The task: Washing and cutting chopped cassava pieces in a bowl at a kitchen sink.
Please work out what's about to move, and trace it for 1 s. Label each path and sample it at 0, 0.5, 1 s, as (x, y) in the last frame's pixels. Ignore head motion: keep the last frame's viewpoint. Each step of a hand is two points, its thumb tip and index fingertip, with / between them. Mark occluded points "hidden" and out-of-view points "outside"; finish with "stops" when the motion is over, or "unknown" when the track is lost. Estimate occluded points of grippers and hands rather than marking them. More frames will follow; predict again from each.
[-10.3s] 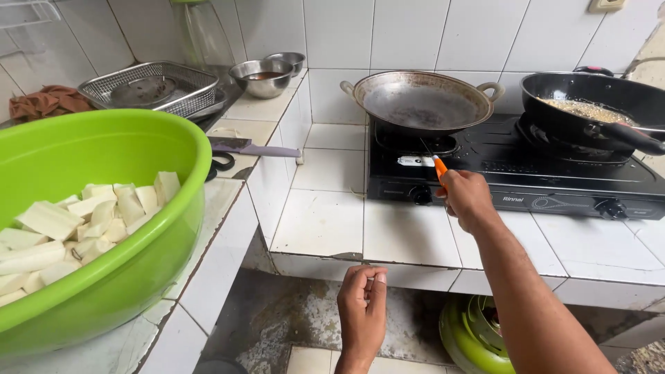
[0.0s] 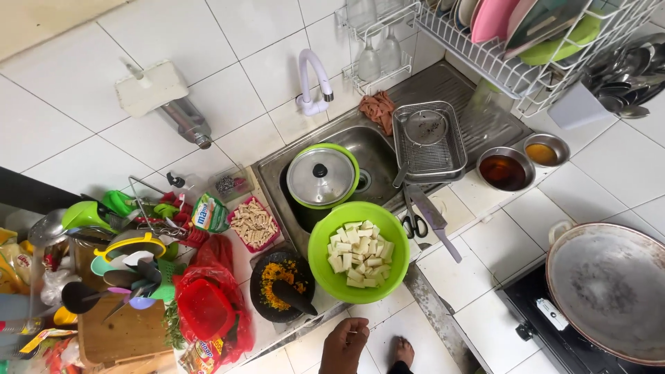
left hand: (365, 330)/(368, 324) (331, 332)/(335, 327) (311, 326)/(317, 322)

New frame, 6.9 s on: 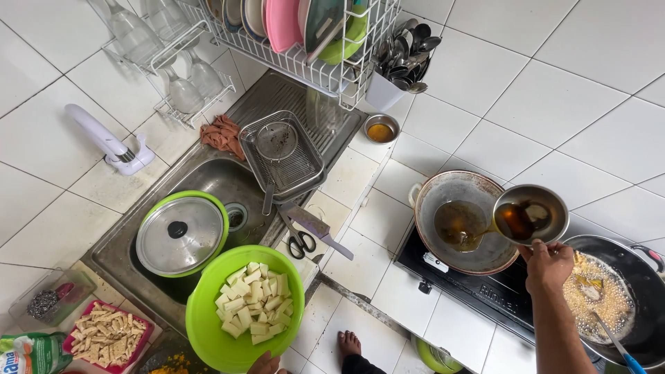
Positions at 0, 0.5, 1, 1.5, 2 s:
larger steel bowl of dark oil: (530, 215) (528, 194) (501, 202) (483, 218) (388, 186)
right hand: (537, 240)/(547, 247) (527, 222)/(539, 229) (506, 225)/(514, 229) (489, 241)/(491, 241) (404, 206)/(405, 206)

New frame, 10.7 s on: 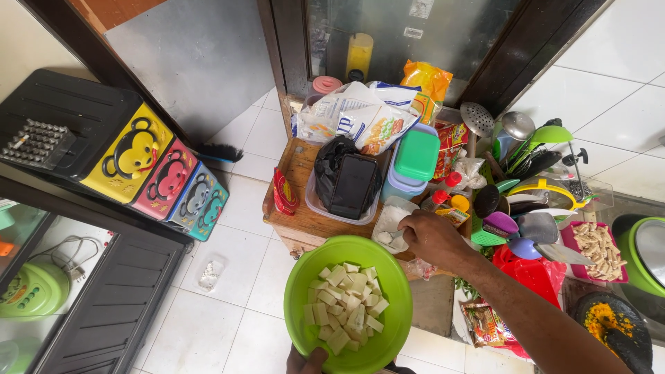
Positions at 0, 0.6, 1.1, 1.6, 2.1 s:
small metal spoon: (393, 236) (402, 224) (399, 225) (397, 227) (392, 225)
right hand: (406, 229)/(401, 229) (425, 223)/(416, 220) (423, 225)/(416, 221) (423, 226)/(415, 224) (407, 226)/(405, 223)

